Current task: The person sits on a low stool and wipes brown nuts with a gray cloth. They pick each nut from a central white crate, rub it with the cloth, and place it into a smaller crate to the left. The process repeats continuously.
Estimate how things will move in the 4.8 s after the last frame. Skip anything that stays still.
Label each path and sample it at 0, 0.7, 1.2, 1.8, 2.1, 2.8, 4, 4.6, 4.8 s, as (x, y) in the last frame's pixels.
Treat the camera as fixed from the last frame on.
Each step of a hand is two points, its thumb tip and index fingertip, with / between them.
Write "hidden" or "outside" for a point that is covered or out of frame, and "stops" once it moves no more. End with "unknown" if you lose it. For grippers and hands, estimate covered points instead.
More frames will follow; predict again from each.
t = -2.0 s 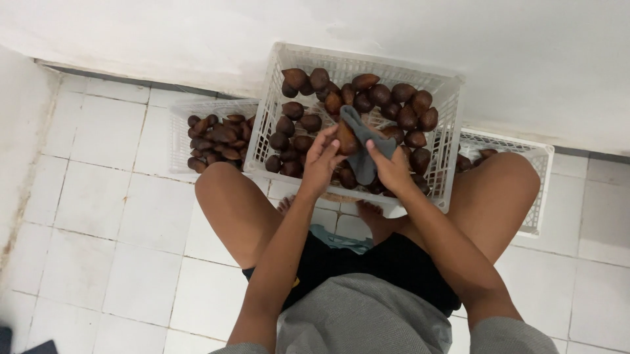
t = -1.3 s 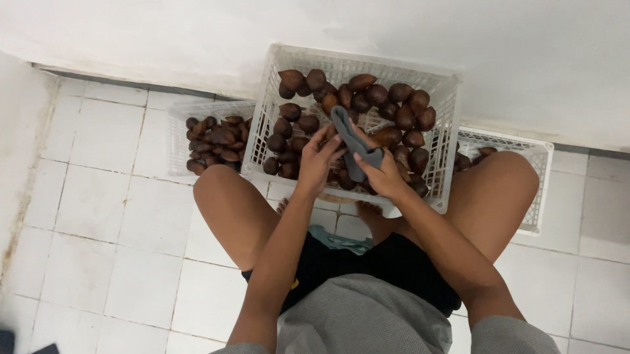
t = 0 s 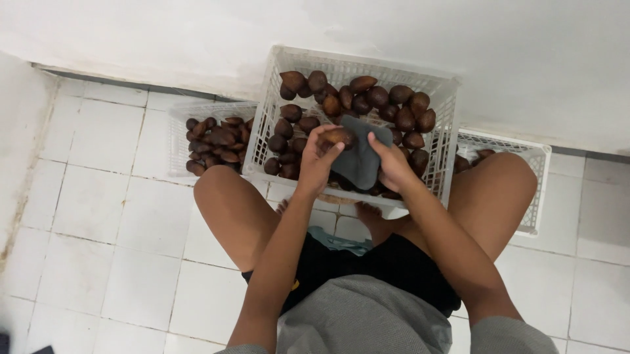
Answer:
gray cloth: (362, 152) (356, 145) (345, 144) (372, 150) (372, 150) (369, 149) (351, 145) (285, 124) (241, 122)
brown teardrop-shaped nut: (338, 138) (337, 152) (329, 153) (355, 149) (353, 149) (353, 150) (327, 146) (275, 107) (232, 103)
left hand: (343, 141)/(336, 126) (349, 151)/(344, 142) (339, 144)/(337, 136) (360, 153)/(351, 142) (358, 147)/(353, 137) (360, 157)/(352, 142) (340, 144)/(326, 135) (216, 109)/(230, 100) (159, 117)/(161, 98)
right hand: (366, 131)/(366, 135) (354, 150)/(349, 125) (345, 161)/(337, 136) (380, 128)/(375, 129) (381, 130)/(376, 131) (374, 126)/(373, 132) (343, 131)/(345, 127) (277, 115)/(288, 92) (230, 109)/(249, 95)

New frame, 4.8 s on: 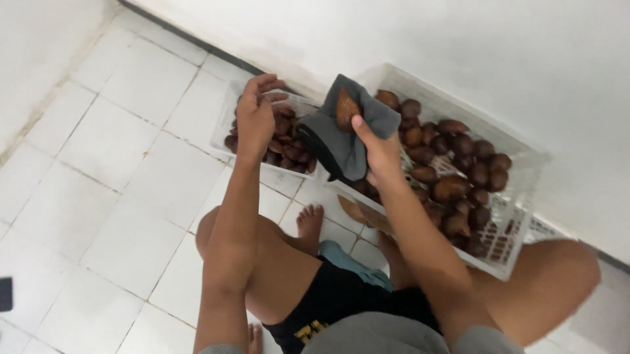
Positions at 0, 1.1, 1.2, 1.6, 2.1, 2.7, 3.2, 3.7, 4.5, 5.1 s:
gray cloth: (346, 131) (263, 131) (263, 130) (253, 122) (349, 112) (491, 181) (493, 173) (498, 174) (452, 192) (441, 201)
brown teardrop-shaped nut: (413, 137) (413, 137) (413, 137) (413, 137) (413, 137) (413, 137) (407, 129) (424, 147) (435, 187) (443, 199)
left hand: (266, 98)/(276, 80) (191, 83)/(189, 79) (191, 82)/(189, 78) (206, 87)/(203, 84) (275, 91)/(277, 114) (406, 157)/(410, 149) (393, 146)/(411, 127) (425, 151)/(423, 137) (436, 190)/(433, 179) (437, 202)/(437, 191)
right hand: (348, 116)/(360, 106) (251, 118)/(266, 133) (248, 117)/(265, 131) (254, 111)/(267, 118) (364, 111)/(373, 108) (500, 176)/(505, 167) (506, 167)/(502, 163) (511, 171)/(507, 161) (461, 188)/(458, 166) (457, 177)/(446, 177)

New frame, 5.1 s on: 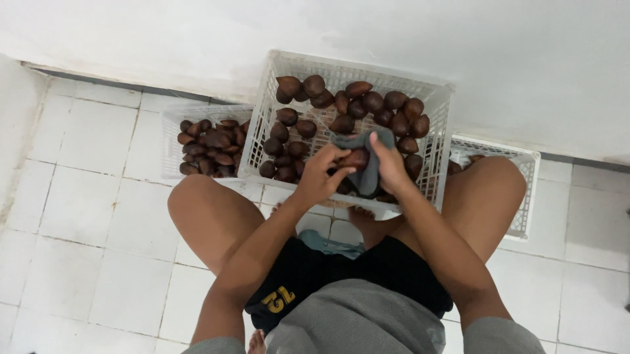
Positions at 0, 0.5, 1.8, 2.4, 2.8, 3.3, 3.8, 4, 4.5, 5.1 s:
gray cloth: (365, 160) (351, 151) (367, 133) (363, 137) (344, 140) (332, 142) (343, 145) (336, 142) (334, 146) (340, 148)
brown teardrop-shaped nut: (353, 158) (338, 159) (337, 146) (336, 139) (335, 151) hidden hidden hidden hidden hidden
left hand: (352, 163)/(348, 152) (347, 157)/(344, 148) (332, 146)/(321, 130) (331, 146)/(333, 134) (337, 143)/(335, 134) (330, 137)/(336, 131) (330, 140)/(334, 135) (338, 146)/(340, 137) (331, 140)/(334, 133) (336, 144)/(337, 136)
right hand: (365, 133)/(367, 135) (347, 147)/(343, 133) (370, 137)/(371, 108) (371, 128)/(370, 115) (344, 145)/(344, 116) (336, 157)/(332, 125) (338, 158)/(338, 129) (339, 152)/(337, 121) (335, 162)/(332, 132) (343, 157)/(341, 126)

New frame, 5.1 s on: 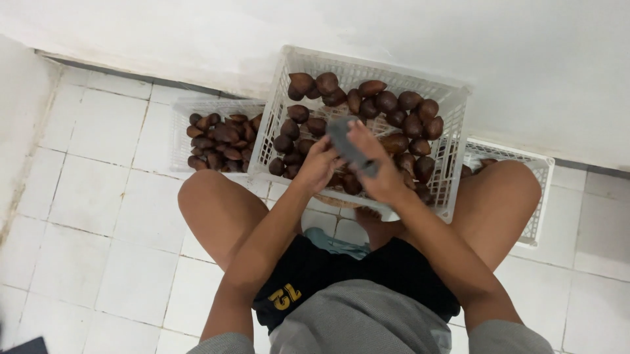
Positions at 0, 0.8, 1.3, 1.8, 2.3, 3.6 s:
gray cloth: (350, 147) (343, 146) (367, 139) (366, 133) (347, 137) (204, 128)
brown teardrop-shaped nut: hidden hidden (343, 133) (364, 146) (324, 134) hidden
left hand: (346, 142)/(346, 134) (343, 141)/(347, 132) (338, 139)/(344, 134) (364, 157)/(361, 135) (325, 145)/(317, 121) (100, 115)/(100, 114)
right hand: (354, 156)/(353, 124) (344, 160)/(348, 126) (360, 124)/(371, 119) (381, 106)/(364, 114) (330, 124)/(344, 114) (195, 111)/(222, 115)

